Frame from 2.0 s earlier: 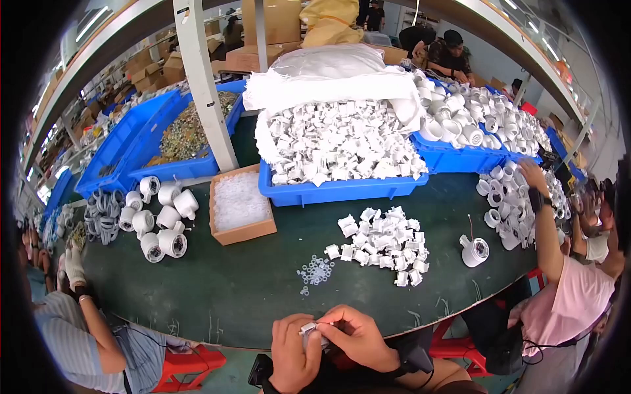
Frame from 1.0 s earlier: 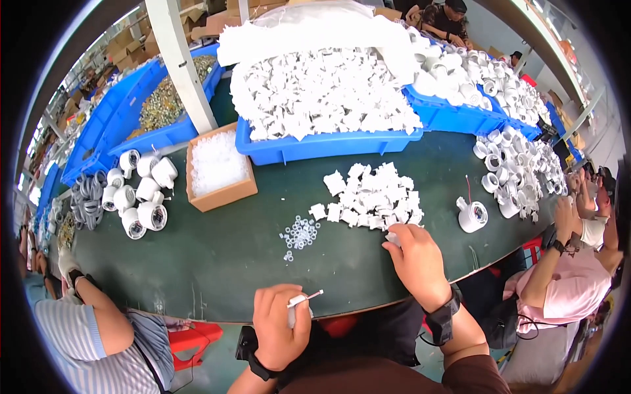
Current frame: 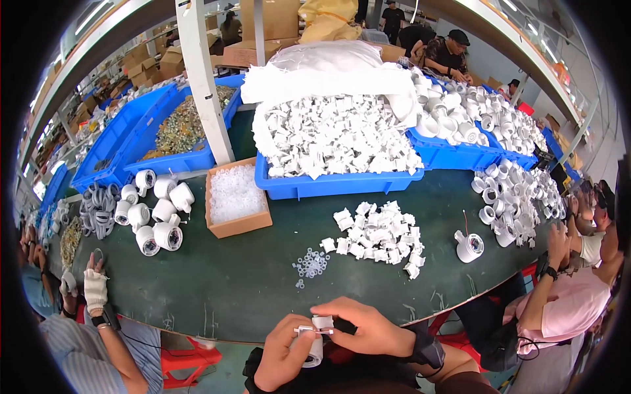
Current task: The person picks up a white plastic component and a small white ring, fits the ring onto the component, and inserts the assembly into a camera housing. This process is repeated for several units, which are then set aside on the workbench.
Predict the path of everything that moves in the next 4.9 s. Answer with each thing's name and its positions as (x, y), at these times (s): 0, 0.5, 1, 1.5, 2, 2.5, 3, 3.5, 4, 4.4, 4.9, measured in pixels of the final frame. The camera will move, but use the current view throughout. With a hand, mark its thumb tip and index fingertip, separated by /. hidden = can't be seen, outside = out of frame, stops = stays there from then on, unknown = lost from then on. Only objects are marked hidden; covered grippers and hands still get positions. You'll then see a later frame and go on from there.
white camera housing: (311, 350) (302, 326) (304, 321) (307, 320) (292, 322) (295, 328) (315, 336) (319, 335) (310, 342) (204, 283) (179, 251)
small white plastic component: (322, 322) (319, 317) (314, 321) (307, 314) (292, 312) (299, 317) hidden hidden hidden hidden hidden
small translucent white ring: hidden hidden hidden hidden hidden (310, 285) (321, 328) hidden hidden hidden hidden
left hand: (310, 334)/(317, 336) (302, 318)/(304, 301) (306, 323)/(304, 301) (312, 325)/(309, 304) (296, 320)/(292, 306) (300, 324)/(296, 310) (325, 334)/(320, 321) (328, 332)/(320, 321) (316, 337)/(313, 328) (228, 305)/(195, 279) (300, 322)/(297, 304)
right hand: (330, 331)/(318, 312) (327, 329)/(318, 304) (322, 335)/(313, 311) (312, 330)/(313, 309) (320, 294)/(316, 288) (315, 287)/(319, 282) (331, 329)/(323, 324) (324, 327)/(321, 320) (319, 327)/(314, 319) (415, 265)/(425, 248) (454, 260)/(467, 241)

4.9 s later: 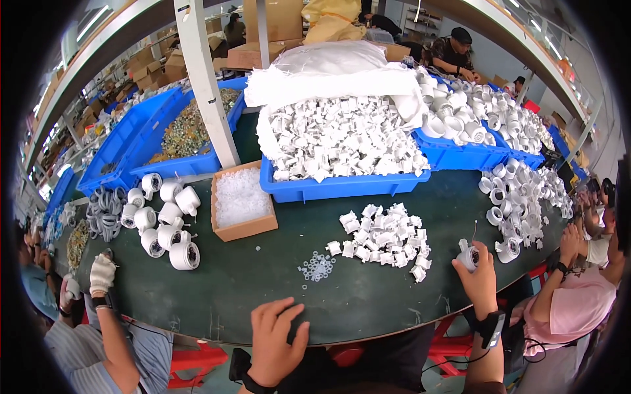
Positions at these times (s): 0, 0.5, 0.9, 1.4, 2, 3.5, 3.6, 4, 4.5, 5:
white camera housing: (469, 258) (318, 324) (314, 337) (312, 339) (302, 338) (304, 336) (303, 334) (306, 323) stops
small white plastic component: (418, 274) (418, 274) (418, 274) (418, 274) (411, 268) (341, 319) (340, 321) (315, 322) (313, 320) (308, 320)
left hand: (304, 326)/(301, 308) (329, 334)/(313, 308) (321, 336)/(319, 320) (310, 334)/(313, 327) (303, 331)/(305, 326) (311, 328)/(313, 320) (309, 326)/(310, 316) (306, 327)/(304, 304) (314, 328)/(310, 310) (313, 328)/(309, 314)
right hand: (460, 264)/(474, 244) (323, 348)/(325, 307) (325, 339)/(313, 323) (320, 332)/(316, 327) (405, 274)/(412, 260) (343, 332)/(331, 315) (342, 333)/(331, 314) (323, 335)/(315, 312) (314, 335)/(319, 316) (315, 331)/(318, 314)

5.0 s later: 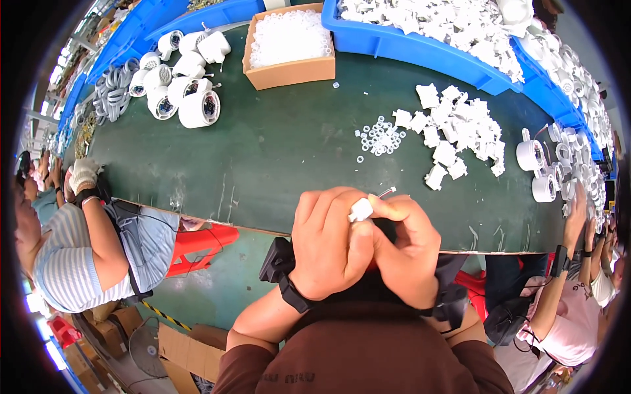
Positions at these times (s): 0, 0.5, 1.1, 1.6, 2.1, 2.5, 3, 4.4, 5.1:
white camera housing: (359, 216) (338, 218) (307, 227) (322, 226) (342, 218) (340, 219) (333, 221) (203, 137) (203, 137)
white camera housing: (530, 155) (530, 155) (530, 155) (530, 155) (530, 155) (530, 155) (530, 155) (533, 173) (418, 214)
small white plastic component: (363, 209) (336, 200) (307, 202) (321, 194) (351, 202) (348, 205) hidden hidden hidden
small translucent white ring: hidden (362, 154) (362, 154) (362, 154) (360, 161) (354, 202) hidden hidden hidden
left hand: (364, 222)/(362, 199) (336, 209)/(340, 194) (322, 210)/(320, 187) (326, 210)/(325, 190) (343, 214)/(349, 191) (346, 213)/(341, 195) (343, 214)/(341, 199) (276, 178)/(266, 148) (388, 243)/(378, 186)
right hand: (364, 226)/(376, 202) outside (392, 363)/(355, 356) (352, 205)/(347, 197) (370, 168)/(366, 157) (367, 209)/(359, 199) (353, 202)/(347, 193) (501, 171)/(532, 158) (375, 245)/(405, 183)

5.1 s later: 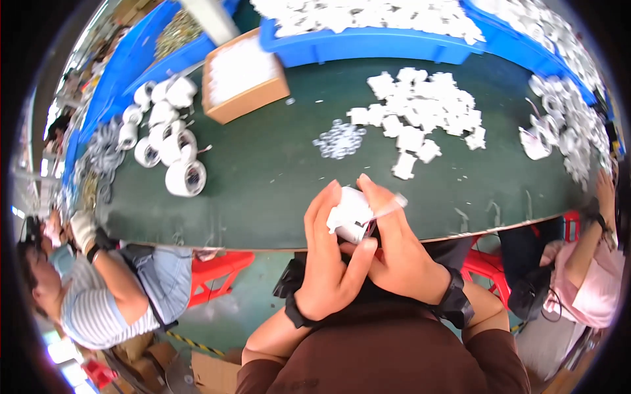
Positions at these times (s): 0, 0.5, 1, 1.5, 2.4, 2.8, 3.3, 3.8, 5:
white camera housing: (352, 216) (311, 238) (323, 238) (325, 242) (308, 235) (305, 224) (309, 226) (303, 227) (315, 230)
small white plastic component: (403, 165) (403, 165) (403, 165) (401, 167) (375, 209) (339, 219) (332, 213) (329, 215) hidden
left hand: (365, 244)/(339, 192) (338, 233)/(337, 210) (338, 229)/(341, 218) (339, 230)/(340, 222) (324, 219)/(326, 209) (324, 223)/(323, 194) (330, 230)/(329, 201) (333, 226)/(324, 205) (337, 226)/(329, 208)
right hand: (354, 248)/(364, 183) (351, 234)/(343, 223) (353, 228)/(349, 220) (396, 173)/(399, 155) (380, 221)/(365, 196) (346, 236)/(334, 204) (340, 232)/(337, 205) (358, 187)/(352, 183) (344, 216)/(340, 208)

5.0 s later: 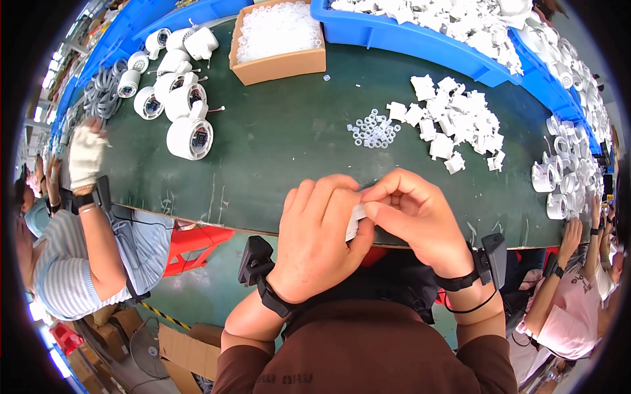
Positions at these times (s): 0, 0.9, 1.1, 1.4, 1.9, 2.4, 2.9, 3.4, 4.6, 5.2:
white camera housing: (354, 223) (278, 181) (203, 134) (166, 111) (163, 120) stops
white camera housing: (544, 177) (544, 177) (544, 177) (544, 177) (507, 182) (519, 186) (408, 216) (345, 220) (351, 228) (355, 234)
white camera housing: hidden (565, 170) (565, 170) (554, 167) (525, 168) stops
white camera housing: (559, 205) (559, 205) (559, 205) (551, 199) (547, 199) (543, 199) (538, 198) stops
left hand: (358, 218)/(358, 199) (272, 179)/(271, 156) (206, 130)/(199, 108) (177, 110)/(157, 91) (285, 189)/(272, 132) (317, 210)/(319, 167) (386, 256)/(384, 192) (346, 220)/(345, 194) (352, 216)/(358, 203) (361, 225)/(365, 208)
right hand: (371, 210)/(368, 201) (401, 200)/(400, 189) (520, 173)/(530, 164) (549, 165)/(560, 157) (513, 172)/(532, 152) (507, 207)/(525, 171) (381, 236)/(419, 183) (365, 233)/(367, 185) (377, 213)/(368, 210) (387, 209)/(372, 220)

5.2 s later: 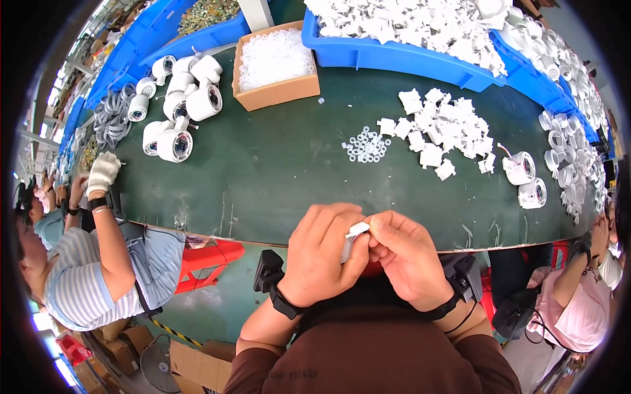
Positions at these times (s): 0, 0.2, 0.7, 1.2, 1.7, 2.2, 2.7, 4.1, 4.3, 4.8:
white camera housing: (352, 242) (351, 244) (342, 244) (386, 263) (378, 248) (351, 224) (354, 232) (347, 236) (348, 236) (363, 238)
small white plastic component: (446, 169) (446, 169) (443, 173) (404, 226) (398, 227) (364, 224) (358, 225) (364, 224) (362, 224) (370, 226)
small translucent white ring: hidden hidden hidden hidden hidden hidden hidden hidden (386, 142) (391, 203)
left hand: (358, 235)/(361, 219) (359, 237)/(360, 224) (350, 232)/(354, 225) (390, 250)/(401, 240) (379, 246)/(380, 232) (345, 225)/(353, 197) (354, 236)/(355, 203) (353, 234)/(353, 217) (355, 233)/(354, 218) (361, 232)/(363, 219)
right hand: (381, 218)/(368, 230) (382, 224)/(368, 231) (449, 186)/(447, 167) (400, 233)/(400, 213) (400, 235)/(392, 216) (367, 241)/(361, 208) (353, 243)/(362, 214) (427, 172)/(428, 167) (396, 147)/(394, 142) (396, 207)/(394, 194)

